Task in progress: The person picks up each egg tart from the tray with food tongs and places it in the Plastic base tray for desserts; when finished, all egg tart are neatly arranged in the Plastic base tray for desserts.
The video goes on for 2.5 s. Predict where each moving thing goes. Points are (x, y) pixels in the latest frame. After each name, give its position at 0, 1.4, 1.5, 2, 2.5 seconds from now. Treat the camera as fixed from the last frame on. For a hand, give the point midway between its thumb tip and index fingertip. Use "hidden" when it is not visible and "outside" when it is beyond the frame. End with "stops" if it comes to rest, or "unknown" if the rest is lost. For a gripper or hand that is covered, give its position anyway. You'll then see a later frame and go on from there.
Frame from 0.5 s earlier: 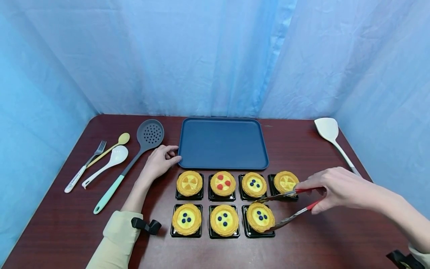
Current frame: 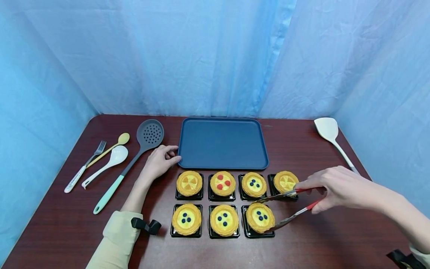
metal food tongs with red handles: (299, 202) (298, 201) (298, 199) (296, 154) hidden
right hand: (304, 201) (302, 201) (303, 199) (304, 160) unknown

